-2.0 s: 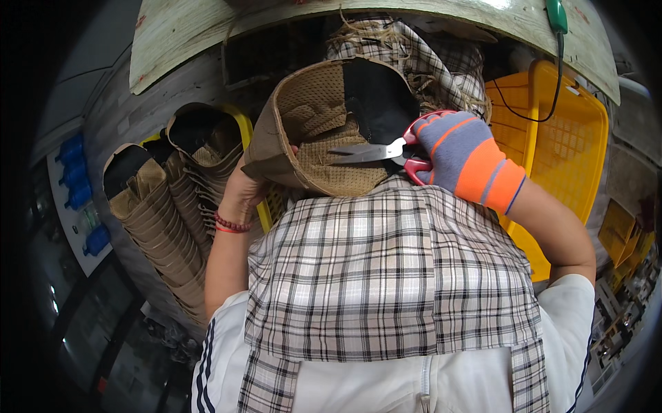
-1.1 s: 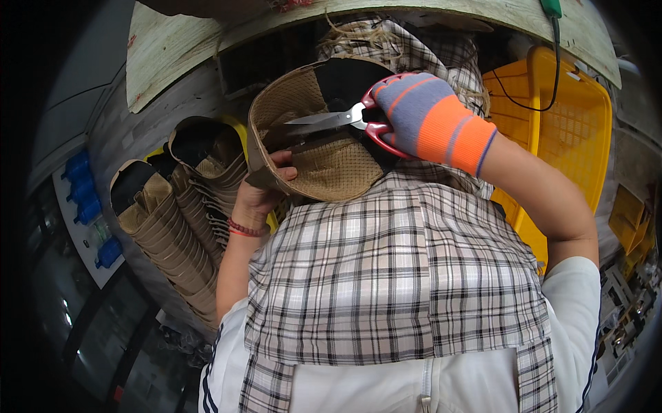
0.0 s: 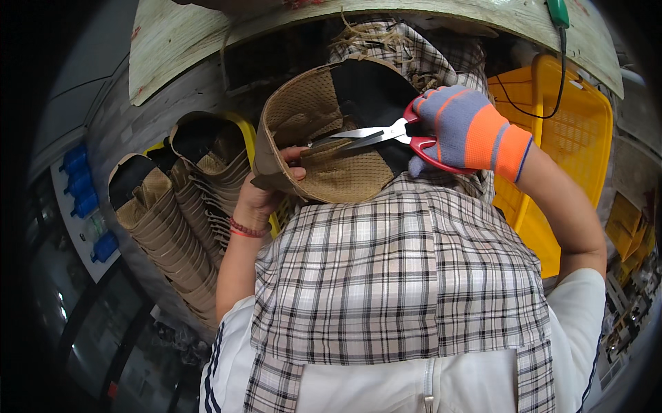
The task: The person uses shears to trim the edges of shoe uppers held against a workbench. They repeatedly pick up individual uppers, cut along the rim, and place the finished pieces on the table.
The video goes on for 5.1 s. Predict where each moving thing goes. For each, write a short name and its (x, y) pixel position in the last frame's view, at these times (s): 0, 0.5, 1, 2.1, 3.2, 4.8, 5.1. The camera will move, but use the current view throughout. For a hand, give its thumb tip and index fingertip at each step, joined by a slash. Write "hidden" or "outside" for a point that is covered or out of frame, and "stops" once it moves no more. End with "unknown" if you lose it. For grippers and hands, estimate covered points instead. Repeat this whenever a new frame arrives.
red-handled shears: (397, 131) (384, 139) (365, 142) (395, 123) (361, 125) (421, 141) (476, 152)
tan shoe upper: (329, 130) (330, 131) (328, 131) (319, 127) (319, 128) (323, 125) (370, 33)
left hand: (302, 174)/(304, 149) (300, 173)/(302, 150) (301, 170)/(306, 151) (261, 123)/(275, 100) (273, 110)/(283, 85) (275, 110)/(278, 82) (288, 30)/outside
right hand: (409, 159)/(418, 114) (406, 154)/(417, 128) (388, 156)/(392, 133) (395, 142)/(427, 146) (382, 144)/(400, 153) (425, 169)/(416, 160) (485, 183)/(449, 184)

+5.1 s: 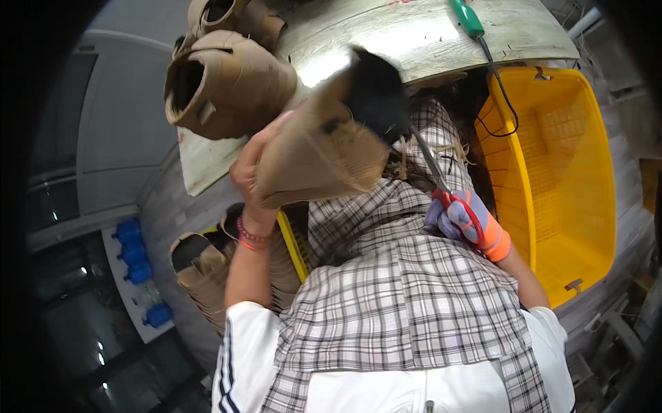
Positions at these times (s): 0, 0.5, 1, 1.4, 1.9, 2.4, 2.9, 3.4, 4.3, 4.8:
red-handled shears: (443, 191) (401, 210) (434, 207) (447, 188) (393, 202) (431, 183) (431, 181) (428, 184) (265, 12) (490, 48)
tan shoe upper: (329, 134) (329, 137) (311, 155) (306, 166) (317, 168) (180, 256) (183, 73) (206, 87) (212, 75) (372, 67)
stack of nested tan shoe uppers: (230, 85) (230, 85) (230, 85) (230, 85) (230, 85) (230, 85) (230, 85) (230, 85) (230, 85) (342, 20)
left hand: (281, 147)/(281, 121) (305, 189)/(290, 172) (265, 187)/(285, 161) (254, 207)/(257, 182) (279, 215)/(259, 204) (162, 288)/(143, 269) (132, 71)/(150, 45) (175, 60)/(198, 42) (184, 125)/(197, 110) (316, 95)/(330, 78)
right hand: (449, 213)/(433, 224) (407, 234)/(396, 232) (423, 226)/(423, 224) (436, 207)/(434, 203) (404, 220)/(411, 193) (440, 199)/(447, 185) (432, 196)/(444, 185) (429, 199)/(439, 187) (242, 40)/(258, 32) (457, 67)/(447, 41)

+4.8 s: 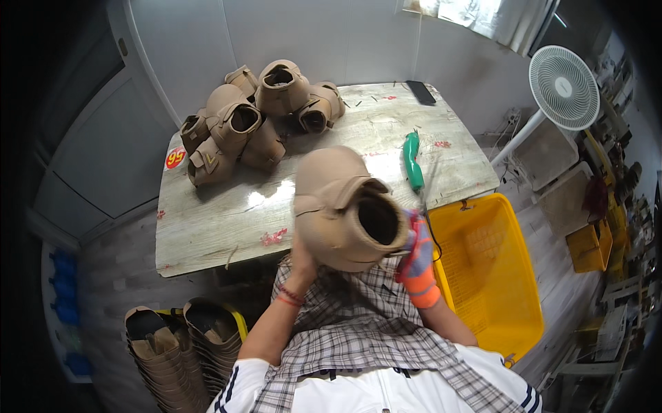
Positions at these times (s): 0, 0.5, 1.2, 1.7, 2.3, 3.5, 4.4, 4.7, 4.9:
red-handled shears: (420, 215) (439, 132) (445, 226) (345, 279) (338, 290) (336, 295) (347, 292) (336, 294) (338, 296)
tan shoe upper: (352, 219) (405, 120) stops
stack of nested tan shoe uppers: (331, 176) (385, 136) stops
tan shoe upper: (236, 124) (236, 124) (235, 123) (298, 304) stops
left hand: (301, 226)/(308, 214) (352, 127)/(346, 121) (172, 124)/(190, 109) (245, 307)/(259, 298) (274, 301)/(274, 293) (272, 302)/(273, 296) stops
right hand: (403, 227)/(398, 209) (438, 133)/(426, 129) (428, 238)/(432, 224) (358, 287)/(357, 272) (354, 295)/(350, 282) (344, 301)/(345, 292) (359, 298)/(358, 287) (347, 299)/(347, 286) (348, 303)/(349, 290)

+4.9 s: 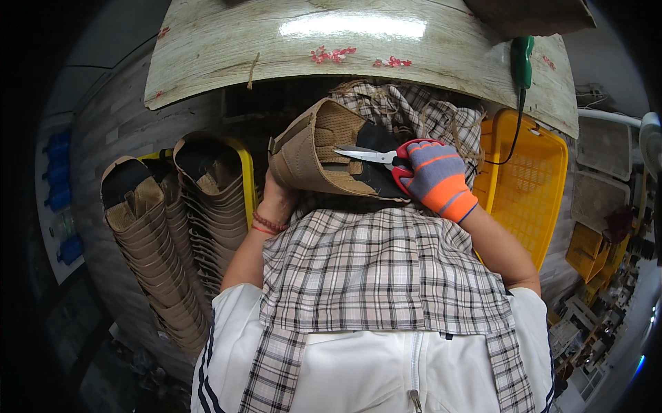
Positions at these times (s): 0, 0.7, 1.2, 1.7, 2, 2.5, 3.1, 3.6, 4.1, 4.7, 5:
red-handled shears: (388, 158) (386, 158) (420, 142) (391, 146) (382, 142) (384, 134) (381, 188) (396, 175) (345, 171) (368, 157) (368, 168)
tan shoe upper: (331, 152) (331, 152) (335, 158) (326, 157) (328, 155) (329, 155) (325, 164) (325, 167) (315, 168) (315, 166) (315, 172)
left hand: (297, 148)/(298, 139) (296, 149)/(298, 140) (293, 152)/(295, 143) (272, 151)/(281, 137) (289, 147)/(290, 137) (283, 148)/(288, 138) (290, 191)/(289, 169) (294, 196)/(291, 171) (280, 190)/(283, 181) (284, 193)/(284, 181) (286, 196)/(285, 176)
right hand: (398, 170)/(405, 155) (400, 174)/(404, 158) (409, 139)/(416, 137) (402, 157)/(407, 136) (396, 153)/(399, 135) (395, 145)/(400, 129) (394, 199)/(397, 181) (408, 188)/(413, 175) (361, 179)/(362, 161) (382, 169)/(386, 149) (385, 180)/(387, 160)

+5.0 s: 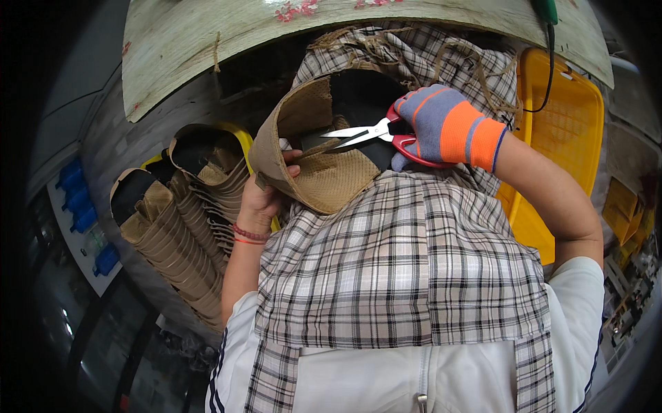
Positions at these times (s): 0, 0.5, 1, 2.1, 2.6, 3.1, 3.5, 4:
red-handled shears: (380, 129) (374, 131) (349, 141) (354, 111) (347, 118) (341, 121) (341, 129) (388, 125)
tan shoe upper: (321, 139) (324, 137) (318, 139) (317, 133) (321, 137) (315, 135) (316, 136) (327, 121)
left hand: (292, 172)/(288, 150) (296, 172)/(294, 152) (294, 170)/(292, 154) (250, 133)/(263, 124) (250, 128)/(266, 118) (249, 131)/(264, 118) (252, 128)/(260, 116) (264, 110)/(279, 97)
right hand: (401, 141)/(402, 116) (386, 170)/(408, 124) (360, 169)/(374, 129) (366, 128)/(398, 143) (363, 132)/(393, 145) (352, 132)/(379, 139) (334, 155)/(388, 144) (401, 100)/(414, 171)

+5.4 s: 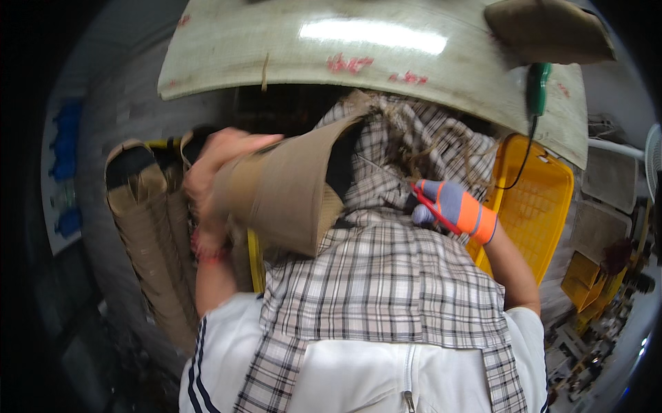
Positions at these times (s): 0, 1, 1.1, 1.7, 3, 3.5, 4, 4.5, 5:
red-handled shears: (414, 190) (406, 172) (406, 171) (409, 171) (410, 170) (415, 175) (453, 171) (393, 146) (379, 145)
tan shoe upper: (288, 188) (540, 2) (541, 1) outside (558, 6) stops
tan shoe upper: hidden hidden hidden hidden hidden outside outside (321, 147) (324, 145)
right hand: (409, 215)/(419, 204) (398, 190)/(403, 174) (398, 190)/(403, 172) (395, 190)/(403, 176) (395, 193)/(403, 175) (396, 197)/(402, 176) (436, 172)/(430, 160) (404, 161)/(409, 141) (394, 159)/(397, 140)

